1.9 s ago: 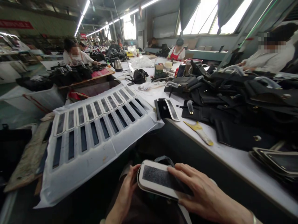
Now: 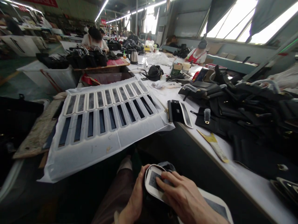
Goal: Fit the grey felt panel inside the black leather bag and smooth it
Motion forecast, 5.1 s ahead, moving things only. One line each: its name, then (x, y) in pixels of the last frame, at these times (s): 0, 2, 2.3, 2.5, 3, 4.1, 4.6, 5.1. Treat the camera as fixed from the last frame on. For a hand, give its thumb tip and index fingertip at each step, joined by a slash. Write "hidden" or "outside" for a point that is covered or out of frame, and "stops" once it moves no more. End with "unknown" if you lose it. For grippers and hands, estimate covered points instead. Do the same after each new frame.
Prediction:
grey felt panel with cream border: (185, 198) (178, 190) (180, 189) (182, 190) (186, 192) (188, 193) (181, 192) (184, 191)
black leather bag: (159, 207) (184, 215) (188, 218) (190, 221) outside outside outside outside
left hand: (141, 168)/(151, 166) (183, 196)/(188, 195) (188, 200)/(197, 201) (182, 196)/(191, 199) (203, 208)/(216, 215) outside outside (215, 215)/outside
right hand: (164, 193)/(154, 185) (197, 188)/(193, 196) (192, 184)/(188, 187) (199, 187)/(196, 190) (201, 191)/(195, 188) unknown

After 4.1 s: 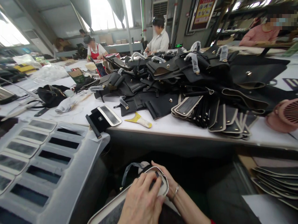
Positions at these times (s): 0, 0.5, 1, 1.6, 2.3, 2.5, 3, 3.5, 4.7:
grey felt panel with cream border: (130, 201) (128, 205) (124, 209) (133, 203) (135, 199) (136, 199) (138, 195) (139, 195) (138, 200)
black leather bag: (161, 213) (158, 222) outside (149, 221) (152, 216) (153, 215) (154, 212) (154, 210) (151, 218)
left hand: (158, 196)/(164, 181) (156, 193)/(163, 192) (150, 192)/(161, 187) (151, 168)/(159, 168) (152, 169)/(157, 170) (152, 169)/(158, 169) (152, 167)/(156, 168) (150, 170)/(154, 164) (153, 170)/(161, 168)

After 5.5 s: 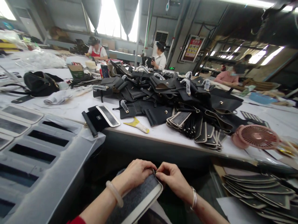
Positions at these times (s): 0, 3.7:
grey felt panel with cream border: (135, 198) (131, 205)
black leather bag: (147, 217) outside
left hand: (152, 172)/(158, 172) outside/(94, 218)
right hand: (154, 176)/(160, 180) outside

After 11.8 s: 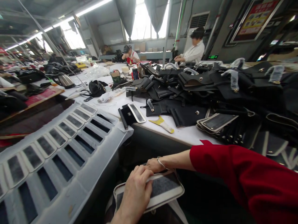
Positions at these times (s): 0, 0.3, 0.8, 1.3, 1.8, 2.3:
black leather bag: (156, 214) (157, 215) (148, 221) stops
left hand: (148, 181)/(155, 179) (146, 183)/(153, 183) (128, 189)/(134, 182) (127, 190)/(133, 183) (127, 189)/(133, 181) (129, 187)/(131, 180)

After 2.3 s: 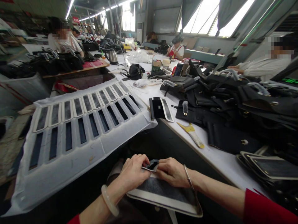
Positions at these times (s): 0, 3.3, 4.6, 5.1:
grey felt panel with cream border: (164, 192) (161, 189) (168, 187) (161, 189)
black leather bag: (156, 213) (148, 208) (168, 215) (163, 210)
left hand: (146, 173)/(149, 168) (139, 163)/(138, 170) (168, 191)/(171, 194) (188, 206)/(186, 213)
right hand: (156, 171)/(162, 178) (138, 170)/(135, 165) (192, 160)/(180, 165) unknown

